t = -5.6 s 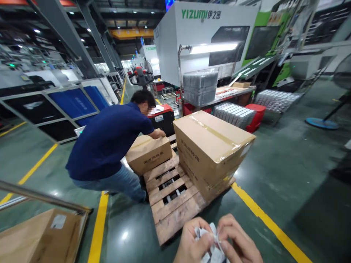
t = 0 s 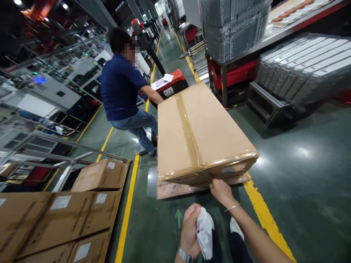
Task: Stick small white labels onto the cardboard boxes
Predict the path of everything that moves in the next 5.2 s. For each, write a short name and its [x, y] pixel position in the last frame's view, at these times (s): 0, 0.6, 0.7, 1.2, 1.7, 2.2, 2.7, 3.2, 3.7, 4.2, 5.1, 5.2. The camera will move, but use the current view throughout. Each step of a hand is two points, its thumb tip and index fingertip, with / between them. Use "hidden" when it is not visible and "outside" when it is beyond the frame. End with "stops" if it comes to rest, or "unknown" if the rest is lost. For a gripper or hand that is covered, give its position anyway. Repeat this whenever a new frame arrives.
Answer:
bunch of white label backing sheets: [205, 232] outside outside outside hidden hidden hidden hidden hidden [228, 246] [232, 195] [233, 194]
small white label: hidden hidden hidden hidden hidden hidden hidden hidden hidden [267, 246] [233, 184] [233, 183]
left hand: [200, 207]/[198, 213] [171, 252]/[172, 250] [166, 261]/[169, 259] outside unknown
right hand: [209, 182]/[212, 182] outside outside outside unknown

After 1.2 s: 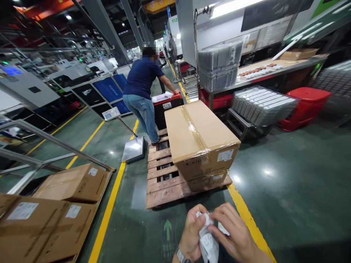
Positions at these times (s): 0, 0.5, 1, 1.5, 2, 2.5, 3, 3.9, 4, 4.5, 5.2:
bunch of white label backing sheets: [208, 240] [227, 247] [263, 254] outside [271, 256] [261, 235] [228, 194] [221, 190] [221, 189] [219, 188] [200, 200]
small white label: hidden hidden hidden hidden hidden [280, 237] [249, 184] [221, 181] [221, 180] [220, 180] hidden
left hand: [203, 214]/[204, 216] [231, 234]/[222, 227] [274, 245]/[255, 236] [279, 251]/[256, 232] [284, 243]/[258, 224] [271, 223]/[252, 211] [229, 186]/[227, 190] [220, 181]/[221, 185] [220, 180]/[221, 184] [217, 180]/[218, 184] [187, 192]/[189, 192]
right hand: [212, 227]/[210, 221] [238, 237]/[240, 240] [282, 251]/[291, 258] [290, 256]/[284, 257] [290, 252]/[286, 256] [295, 234]/[291, 244] [254, 181]/[254, 184] [223, 180]/[223, 181] [223, 180]/[223, 180] [224, 178]/[227, 177] [204, 199]/[204, 201]

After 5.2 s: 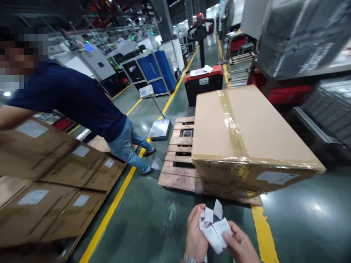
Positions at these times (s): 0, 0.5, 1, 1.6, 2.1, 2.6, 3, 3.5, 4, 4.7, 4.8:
bunch of white label backing sheets: [215, 228] [104, 260] outside [58, 227] [21, 254] outside outside outside [42, 203] [43, 196] [41, 196]
small white label: hidden hidden hidden hidden hidden hidden outside [8, 204] [44, 191] stops
left hand: [200, 207]/[202, 207] [89, 252]/[107, 245] outside [48, 225]/[67, 225] outside/[36, 251] outside outside outside [40, 196]/[45, 200] [40, 191]/[46, 193] [38, 191]/[45, 194]
right hand: [222, 231]/[220, 231] [100, 257]/[110, 254] outside unknown

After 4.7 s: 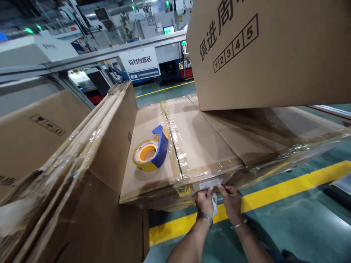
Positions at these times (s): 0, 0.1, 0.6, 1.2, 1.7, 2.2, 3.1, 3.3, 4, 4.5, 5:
bunch of white label backing sheets: [214, 204] [214, 205] outside hidden hidden hidden hidden hidden outside [207, 214] [207, 221]
small white label: hidden hidden hidden hidden hidden hidden hidden hidden [212, 250] [207, 205] [206, 201]
left hand: [212, 186]/[215, 196] [213, 186]/[214, 196] [210, 258]/[214, 245] unknown
right hand: [220, 183]/[220, 187] [221, 183]/[221, 188] outside unknown

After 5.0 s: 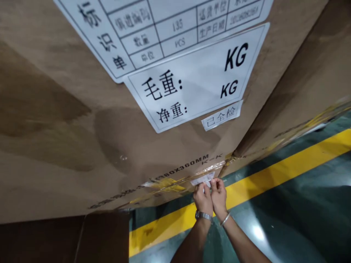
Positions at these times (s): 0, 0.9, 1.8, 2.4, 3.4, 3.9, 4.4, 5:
bunch of white label backing sheets: [213, 222] outside hidden hidden hidden hidden hidden hidden
left hand: [205, 185]/[210, 186] outside/[207, 261] unknown
right hand: [212, 179]/[211, 180] outside unknown

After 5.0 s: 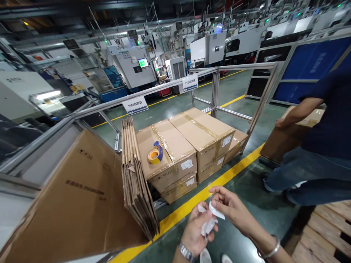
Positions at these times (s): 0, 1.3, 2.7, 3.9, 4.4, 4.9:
bunch of white label backing sheets: [210, 220] [207, 226] [231, 197] hidden [230, 149] [237, 151]
small white label: hidden hidden [238, 189] [229, 144] stops
left hand: [211, 209]/[208, 210] [209, 211]/[213, 222] [235, 190]/[233, 201] [230, 143]/[229, 146] [227, 145]/[228, 147] [233, 150]/[235, 146]
right hand: [211, 200]/[210, 193] [211, 216]/[211, 220] [240, 200]/[239, 191] [231, 144]/[230, 145] [232, 144]/[233, 146] [243, 152]/[242, 150]

